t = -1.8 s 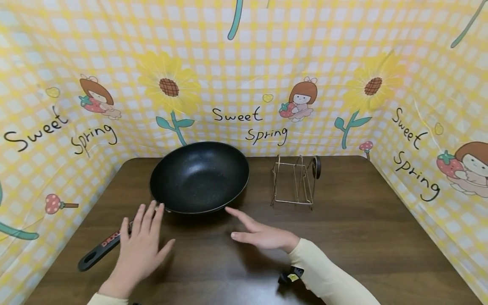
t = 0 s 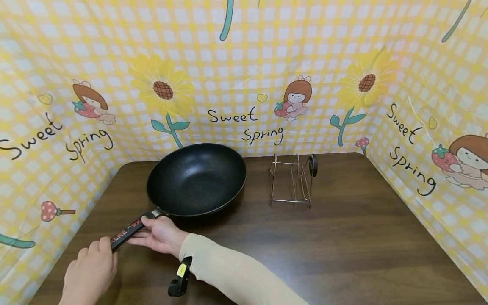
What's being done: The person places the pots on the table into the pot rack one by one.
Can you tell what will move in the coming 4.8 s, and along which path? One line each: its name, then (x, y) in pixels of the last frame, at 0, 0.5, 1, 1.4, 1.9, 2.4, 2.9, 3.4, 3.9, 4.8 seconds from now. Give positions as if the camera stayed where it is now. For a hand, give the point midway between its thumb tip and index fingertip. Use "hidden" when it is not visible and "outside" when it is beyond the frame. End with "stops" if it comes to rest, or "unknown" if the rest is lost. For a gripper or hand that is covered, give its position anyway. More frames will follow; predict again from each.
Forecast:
black wok with long handle: (195, 181) (195, 182) (195, 163) (199, 148) (200, 129) (191, 122) (196, 127) (199, 130) (203, 122) (213, 117)
left hand: (105, 250) (110, 253) (121, 246) (140, 242) (162, 244) (181, 251) (191, 257) (213, 260) (229, 256) (238, 246)
right hand: (132, 217) (134, 219) (137, 212) (152, 210) (161, 206) (171, 205) (184, 206) (197, 208) (207, 208) (213, 206)

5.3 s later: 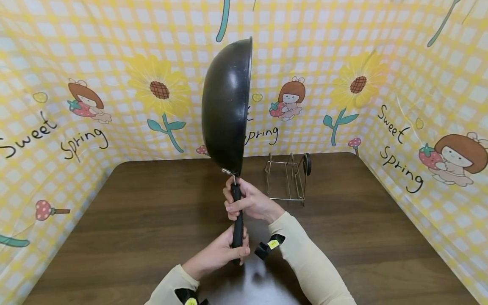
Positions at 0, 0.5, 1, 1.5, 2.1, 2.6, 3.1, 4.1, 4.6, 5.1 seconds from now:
black wok with long handle: (227, 112) (250, 111) (265, 109) (288, 108) (302, 112) (300, 120) (301, 127) (299, 141) stops
left hand: (241, 242) (249, 241) (262, 240) (276, 239) (285, 242) (285, 242) (286, 243) (284, 245) stops
right hand: (221, 199) (234, 197) (247, 195) (262, 194) (273, 195) (274, 196) (274, 197) (274, 202) (273, 204) (274, 206)

